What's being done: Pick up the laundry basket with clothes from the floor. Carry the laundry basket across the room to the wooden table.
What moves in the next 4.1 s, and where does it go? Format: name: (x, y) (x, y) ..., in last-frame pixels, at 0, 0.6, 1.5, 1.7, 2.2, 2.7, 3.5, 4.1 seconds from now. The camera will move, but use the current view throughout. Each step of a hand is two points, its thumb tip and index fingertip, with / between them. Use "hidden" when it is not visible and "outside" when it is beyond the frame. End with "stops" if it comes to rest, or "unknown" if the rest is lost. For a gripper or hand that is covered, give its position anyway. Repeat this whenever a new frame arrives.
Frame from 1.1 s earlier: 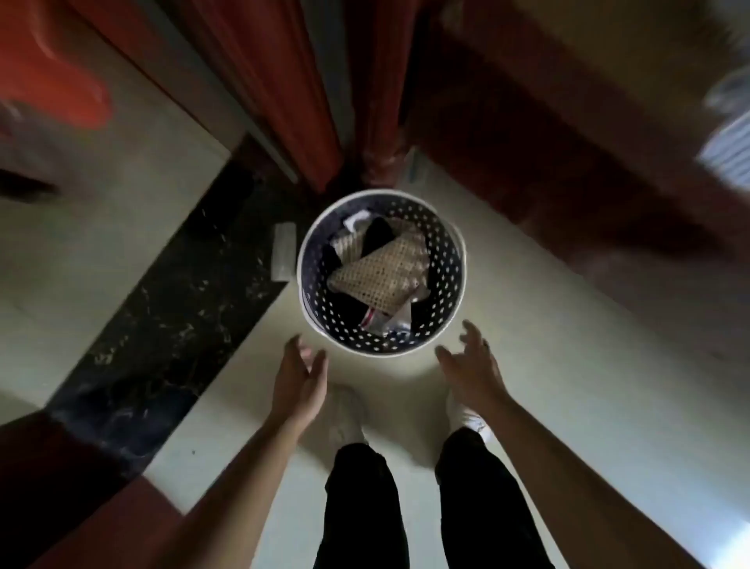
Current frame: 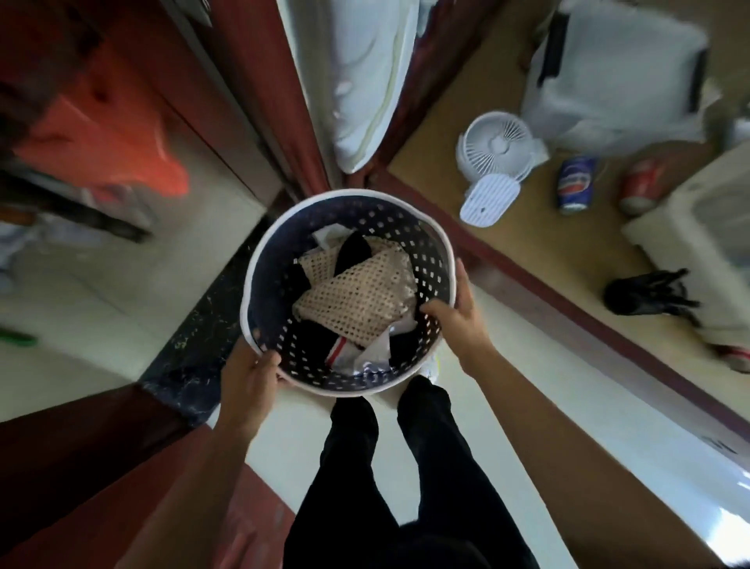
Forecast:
perforated gray laundry basket with clothes: (348, 293) (509, 374) outside outside hidden hidden hidden outside
left hand: (277, 352)/(281, 332) (359, 328)/(375, 284) outside outside outside unknown
right hand: (425, 312)/(443, 264) (609, 529)/(628, 472) outside outside unknown

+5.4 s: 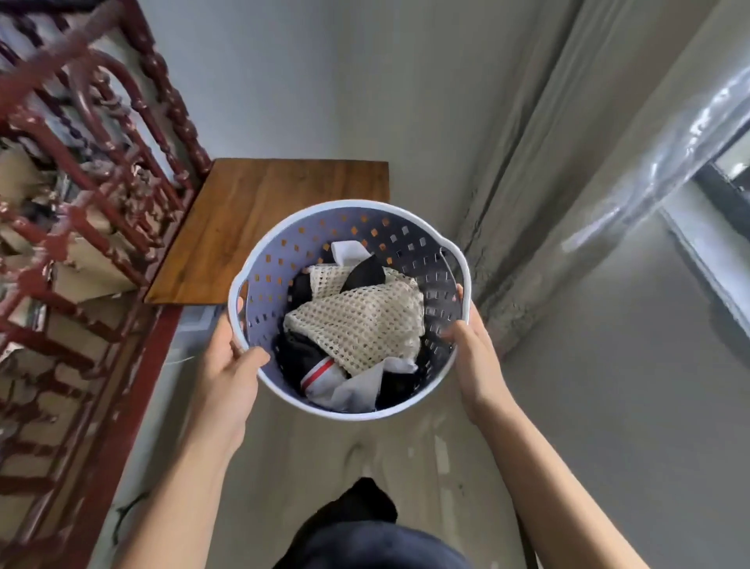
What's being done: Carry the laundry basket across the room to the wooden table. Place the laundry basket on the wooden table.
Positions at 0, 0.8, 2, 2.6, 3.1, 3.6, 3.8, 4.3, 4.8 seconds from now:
perforated gray laundry basket with clothes: (349, 310) (353, 144) (260, 153) (236, 136) (221, 124) (219, 119) stops
left hand: (266, 353)/(268, 305) (299, 166)/(298, 128) (236, 178)/(204, 167) (209, 158)/(185, 153) (196, 148)/(174, 144) (212, 145)/(206, 148) (216, 154)/(213, 162) (207, 153)/(203, 152) (209, 149)/(204, 152)
right hand: (445, 335)/(429, 290) (409, 165)/(397, 141) (294, 168)/(318, 157) unknown

